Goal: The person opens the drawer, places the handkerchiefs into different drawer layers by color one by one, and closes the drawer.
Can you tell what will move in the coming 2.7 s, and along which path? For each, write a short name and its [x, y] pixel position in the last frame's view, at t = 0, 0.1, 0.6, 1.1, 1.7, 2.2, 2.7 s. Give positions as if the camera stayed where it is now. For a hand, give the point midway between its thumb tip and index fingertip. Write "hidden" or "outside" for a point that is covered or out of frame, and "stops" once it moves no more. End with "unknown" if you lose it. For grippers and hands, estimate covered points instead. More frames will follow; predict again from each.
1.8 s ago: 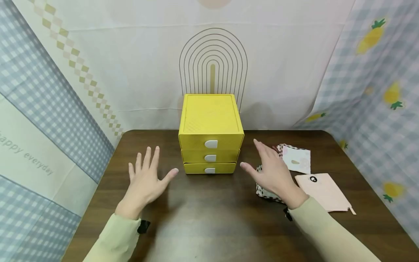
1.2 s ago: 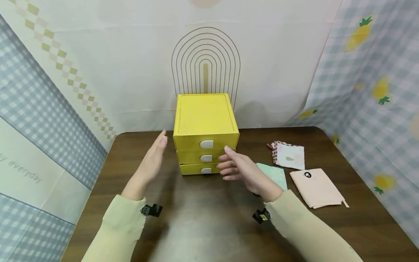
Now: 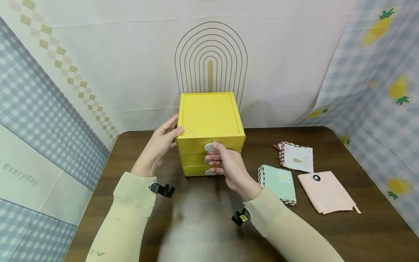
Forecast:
yellow drawer with white handle: [211, 145] [211, 145] [211, 155] [214, 171] stops
right hand: [211, 148] [211, 148] [213, 160] [214, 178] [216, 181] [234, 196] [269, 167]

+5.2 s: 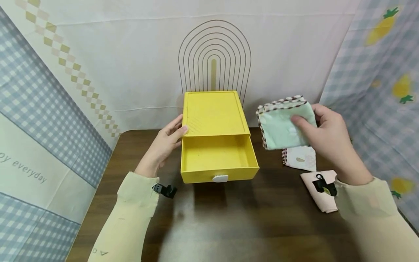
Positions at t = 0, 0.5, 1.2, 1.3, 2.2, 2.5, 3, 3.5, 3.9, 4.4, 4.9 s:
mint green handkerchief with checkered trim: [286, 124] [246, 120] [216, 148] [217, 148] [220, 156] [221, 156] [224, 156] stops
right hand: [294, 117] [253, 112] [221, 141] [222, 143] [229, 148] [230, 150] [231, 141] [248, 137] [253, 154] [232, 189] [222, 185]

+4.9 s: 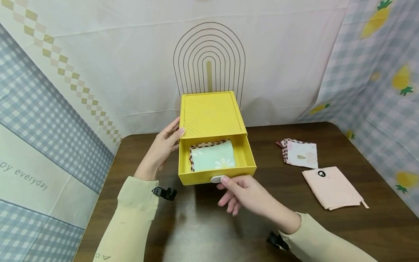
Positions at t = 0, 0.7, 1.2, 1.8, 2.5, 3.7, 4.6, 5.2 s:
yellow drawer with white handle: [217, 173] [215, 162] [214, 138] [215, 132] stops
yellow drawer with white handle: hidden hidden [210, 151] [210, 151] [214, 148] [215, 155] [219, 172] [219, 173]
left hand: [184, 122] [184, 121] [186, 119] [187, 113] [187, 117] stops
right hand: [220, 185] [217, 170] [216, 144] [216, 138] [220, 147] [216, 158] [219, 179] [221, 182]

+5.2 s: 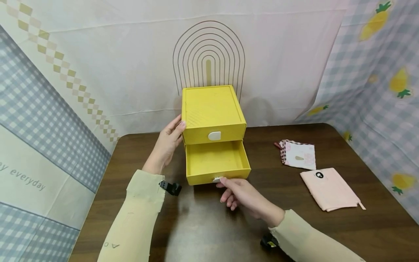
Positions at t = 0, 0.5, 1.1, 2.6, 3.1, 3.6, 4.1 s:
right hand: [220, 183] [255, 185] [299, 169] [334, 176] [332, 181] [334, 183] [332, 177]

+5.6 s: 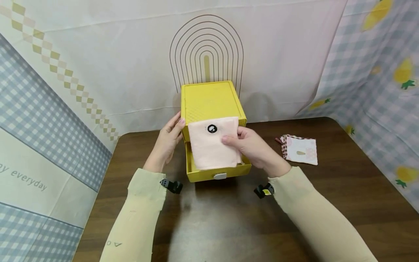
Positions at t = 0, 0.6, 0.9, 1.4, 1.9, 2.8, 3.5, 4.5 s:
pink handkerchief with black emblem: [214, 143] [209, 149] [210, 152] stops
right hand: [224, 137] [218, 148] [217, 148] [223, 154] unknown

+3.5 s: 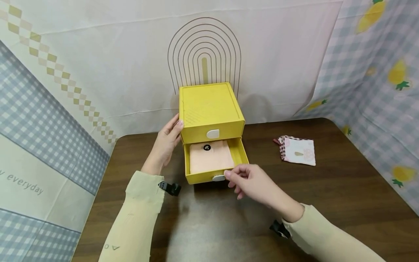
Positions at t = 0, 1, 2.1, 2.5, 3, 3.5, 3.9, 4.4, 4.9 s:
yellow drawer with white handle: [217, 173] [217, 172] [214, 156] [212, 147] stops
yellow drawer with white handle: hidden hidden hidden [208, 160] [208, 160] [212, 159] [212, 159] [212, 162] [214, 168]
right hand: [227, 177] [218, 180] [214, 161] [212, 150] [214, 155] [215, 162] [214, 162] [214, 167] [216, 174]

